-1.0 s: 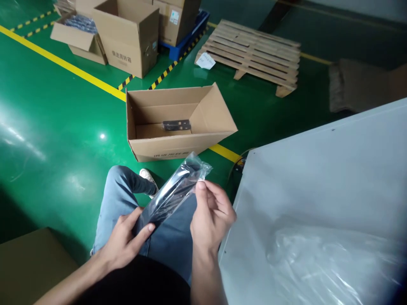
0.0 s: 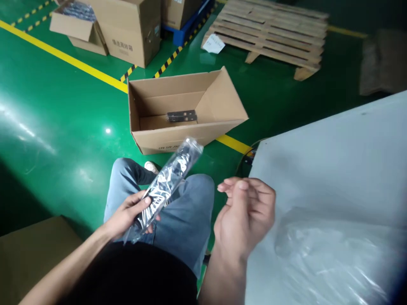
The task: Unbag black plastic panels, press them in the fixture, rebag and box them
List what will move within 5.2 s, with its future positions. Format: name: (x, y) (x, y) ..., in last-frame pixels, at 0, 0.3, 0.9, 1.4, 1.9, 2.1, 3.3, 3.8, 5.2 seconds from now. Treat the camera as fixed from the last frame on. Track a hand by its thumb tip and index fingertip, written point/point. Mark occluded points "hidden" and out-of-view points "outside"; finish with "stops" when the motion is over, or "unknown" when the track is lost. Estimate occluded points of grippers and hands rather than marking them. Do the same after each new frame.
black plastic panel: (163, 186) (158, 179) (152, 160) (151, 161) (147, 158) (152, 153) (139, 155) (161, 180) (164, 181)
clear plastic bag: (166, 186) (159, 179) (152, 158) (153, 158) (149, 157) (155, 151) (142, 161) (162, 180) (167, 181)
left hand: (152, 197)/(154, 206) (149, 179)/(162, 199) (143, 177)/(149, 182) (146, 182)/(147, 188) (143, 176)/(145, 184) (146, 181)/(142, 188) (134, 169)/(144, 175) (154, 191)/(159, 196) (162, 194)/(152, 182)
right hand: (232, 178)/(231, 177) (154, 205)/(165, 178) (163, 193)/(164, 193) (158, 191)/(154, 191) (159, 190)/(164, 182) (155, 195)/(155, 193) (164, 195)/(159, 189) (175, 178)/(168, 177) (182, 174)/(181, 174)

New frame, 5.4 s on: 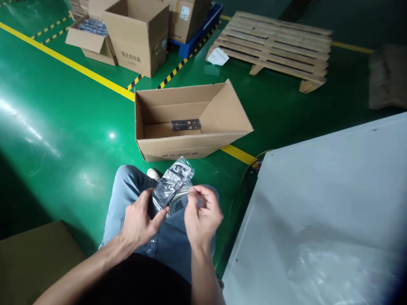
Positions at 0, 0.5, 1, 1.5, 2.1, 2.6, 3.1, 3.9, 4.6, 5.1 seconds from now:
black plastic panel: (167, 191) (166, 200) (156, 203) (147, 184) (145, 187) (144, 199) (148, 214) (145, 222) (151, 198) (128, 169)
clear plastic bag: (171, 191) (169, 201) (168, 199) (162, 179) (168, 183) (171, 187) (180, 202) (159, 204) (165, 169) (155, 165)
left hand: (165, 205)/(156, 192) (167, 210)/(160, 197) (154, 197)/(166, 206) (148, 179)/(155, 183) (151, 185)/(152, 179) (155, 204)/(155, 189) (149, 231)/(156, 211) (141, 235)/(154, 215) (150, 207)/(154, 195) (136, 160)/(128, 159)
right hand: (193, 186)/(191, 188) (190, 185)/(191, 183) (208, 180)/(203, 178) (159, 212)/(158, 204) (172, 218)/(170, 205) (189, 213)/(197, 180) (216, 183)/(205, 186) (184, 195)/(180, 192) (207, 168)/(210, 155) (149, 210)/(151, 222)

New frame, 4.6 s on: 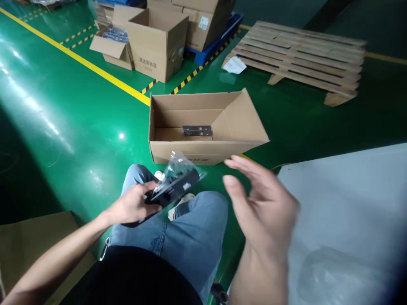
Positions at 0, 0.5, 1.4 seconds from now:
black plastic panel: (162, 197) (144, 167) (155, 173)
clear plastic bag: (178, 172) (169, 167) (170, 164)
left hand: (161, 206)/(166, 195) (153, 159)/(144, 158) (157, 164)/(149, 157)
right hand: (222, 173)/(225, 161) (160, 208)/(161, 220) (168, 211)/(168, 202)

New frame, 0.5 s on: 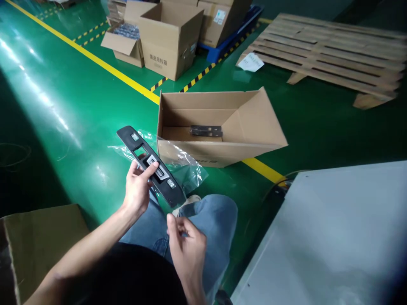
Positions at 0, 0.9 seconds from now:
black plastic panel: (151, 167) (162, 172)
right hand: (167, 210)/(166, 222) (174, 213)/(174, 203)

